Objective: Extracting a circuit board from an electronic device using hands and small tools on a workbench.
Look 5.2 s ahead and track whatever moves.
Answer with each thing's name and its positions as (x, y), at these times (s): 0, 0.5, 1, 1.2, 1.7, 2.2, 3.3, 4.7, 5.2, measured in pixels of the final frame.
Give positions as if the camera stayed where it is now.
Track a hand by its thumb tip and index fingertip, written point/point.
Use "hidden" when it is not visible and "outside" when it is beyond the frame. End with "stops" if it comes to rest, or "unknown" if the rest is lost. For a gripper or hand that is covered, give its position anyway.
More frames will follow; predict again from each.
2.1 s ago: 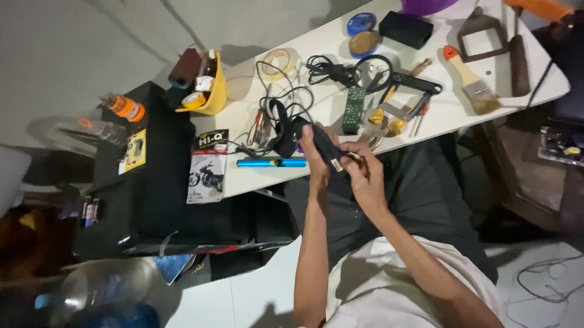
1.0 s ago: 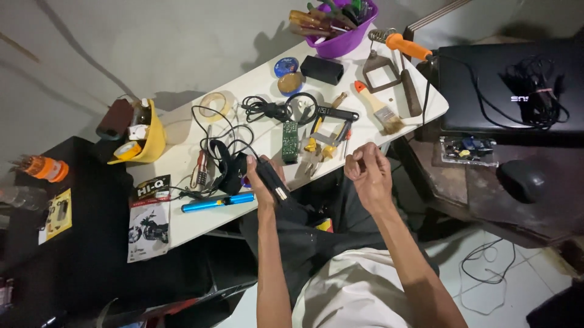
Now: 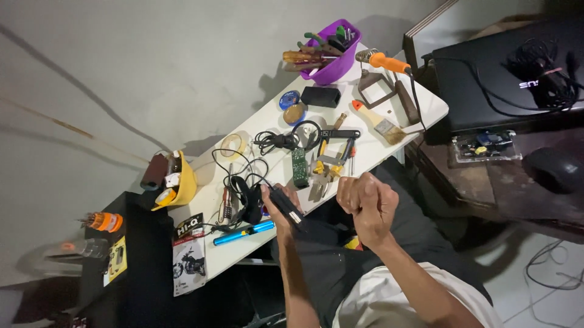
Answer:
small red-handled screwdriver: (353, 158) (353, 158) (353, 158) (353, 158) (367, 158) (316, 230) (316, 238) (305, 206) (292, 207)
left hand: (262, 187)/(287, 197) (260, 186)/(286, 199) (260, 185)/(273, 204) (262, 184)/(275, 202) (261, 185)/(284, 193) (272, 179)/(284, 194) (274, 178)/(287, 193) (263, 175)/(279, 190) (260, 181)/(279, 191)
right hand: (367, 179)/(352, 209) (359, 176)/(350, 188) (348, 162)/(355, 145) (354, 157)/(356, 145) (372, 166)/(368, 160) (306, 226)/(309, 226) (304, 229)/(301, 226) (312, 199)/(309, 199) (284, 209)/(287, 200)

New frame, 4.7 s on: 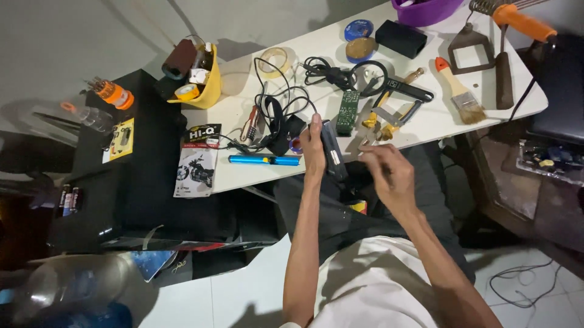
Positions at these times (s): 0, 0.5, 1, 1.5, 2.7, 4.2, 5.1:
black power adapter: (331, 149) (322, 147) (325, 152) (317, 153) (328, 158) (328, 162) (330, 164)
small red-handled screwdriver: (364, 161) (346, 157) (428, 132) hidden (423, 106) stops
flat metal blade: (386, 116) (386, 116) (386, 116) (386, 116) (362, 157) (349, 169) (345, 168)
left hand: (316, 110)/(325, 133) (307, 116)/(323, 135) (306, 113)/(319, 134) (296, 116)/(321, 134) (304, 129)/(326, 146) (322, 162)/(327, 150) (326, 156)/(324, 154)
right hand: (364, 155)/(361, 154) (326, 156)/(333, 147) (393, 141)/(430, 100) (416, 113)/(426, 93) (343, 145)/(342, 140) (353, 171)/(351, 168) (347, 169)/(350, 182)

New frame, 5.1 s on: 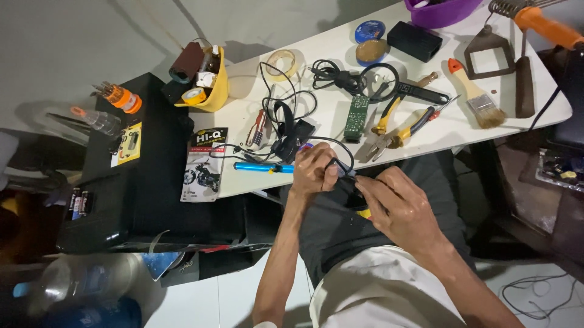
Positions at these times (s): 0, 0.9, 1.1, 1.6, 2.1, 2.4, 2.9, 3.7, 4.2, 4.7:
black power adapter: (339, 173) (343, 172) (354, 173) (358, 172) (357, 168) (359, 167) stops
flat metal blade: (355, 180) (378, 182) (373, 177) (379, 174) (392, 173) (392, 175) (391, 176) (370, 171) (369, 168) (368, 166)
left hand: (335, 166)/(334, 163) (326, 162)/(342, 161) (346, 164)/(348, 161) (348, 158)/(346, 157) (348, 157)/(346, 158) (349, 155)/(343, 162) (346, 148)/(345, 158) stops
right hand: (357, 182)/(361, 195) (383, 183)/(381, 181) (382, 182)/(379, 180) (386, 183)/(387, 179) (396, 181)/(392, 177) (396, 182)/(391, 182) (393, 181)/(383, 184) (372, 179)/(378, 190) stops

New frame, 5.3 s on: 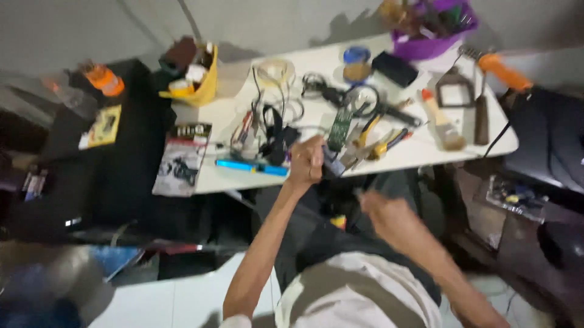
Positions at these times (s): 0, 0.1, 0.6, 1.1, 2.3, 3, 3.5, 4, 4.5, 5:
flat metal blade: (359, 193) (369, 183) (348, 173) (346, 170) (348, 172) (350, 172) (350, 167) (357, 207) (351, 173) (347, 168)
left hand: (318, 157)/(322, 159) (324, 156)/(322, 163) (328, 148)/(324, 162) (329, 147)/(326, 160) (331, 151)/(333, 157) (334, 153)/(336, 160) (331, 149)/(333, 158) (329, 151)/(327, 157) (331, 148)/(329, 159) (328, 146)/(327, 159)
right hand: (369, 210)/(368, 210) (371, 194)/(372, 198) (352, 180)/(362, 196) (351, 180)/(360, 193) (355, 186)/(365, 196) (358, 182)/(364, 197) (358, 184)/(364, 191) (361, 219)/(366, 223) (356, 188)/(359, 186) (356, 181)/(357, 179)

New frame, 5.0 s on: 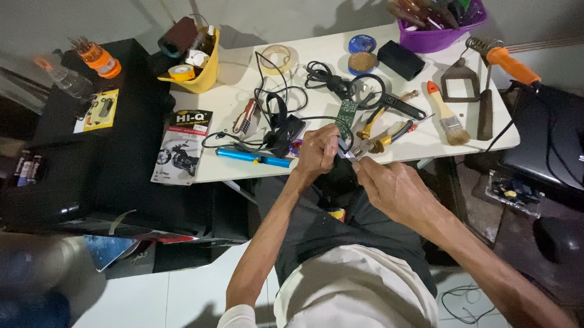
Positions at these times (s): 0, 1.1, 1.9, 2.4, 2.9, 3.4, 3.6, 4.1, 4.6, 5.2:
flat metal blade: (352, 159) (353, 157) (354, 158) (357, 163) (358, 166) (360, 168) (361, 169) (359, 173) (360, 162) (352, 158)
right hand: (361, 173)/(362, 171) (359, 175)/(361, 173) (361, 177)/(366, 176) (362, 176)/(364, 178) (364, 179)/(366, 184) (363, 180)/(371, 190) (367, 181)/(371, 191) (364, 188)/(369, 189) (367, 178)/(366, 169) (358, 173)/(359, 169)

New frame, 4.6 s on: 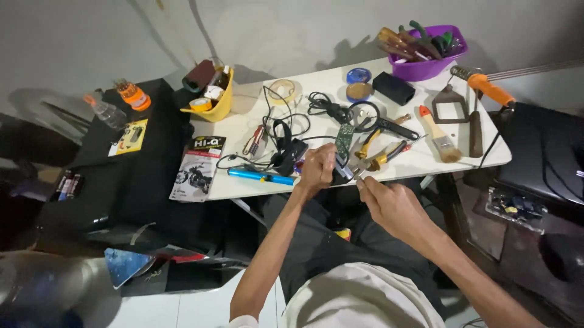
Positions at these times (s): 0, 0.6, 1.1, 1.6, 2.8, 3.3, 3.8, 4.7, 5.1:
black power adapter: (341, 169) (341, 169) (343, 167) (343, 169) (342, 169) (328, 163) (332, 162) stops
flat metal blade: (357, 178) (349, 175) (350, 174) (350, 175) (352, 179) (352, 194) (345, 173) (340, 158) (339, 162)
left hand: (334, 151)/(328, 168) (332, 152)/(328, 168) (337, 154)/(328, 169) (338, 155)/(333, 168) (333, 150)/(329, 167) (319, 141)/(325, 157) (315, 137)/(327, 159) stops
right hand: (363, 193)/(363, 185) (355, 188)/(356, 185) (356, 181)/(366, 192) (358, 183)/(365, 193) (357, 186)/(364, 198) (357, 205)/(355, 208) (346, 175)/(353, 188) (341, 165)/(349, 175) (340, 168)/(348, 176)

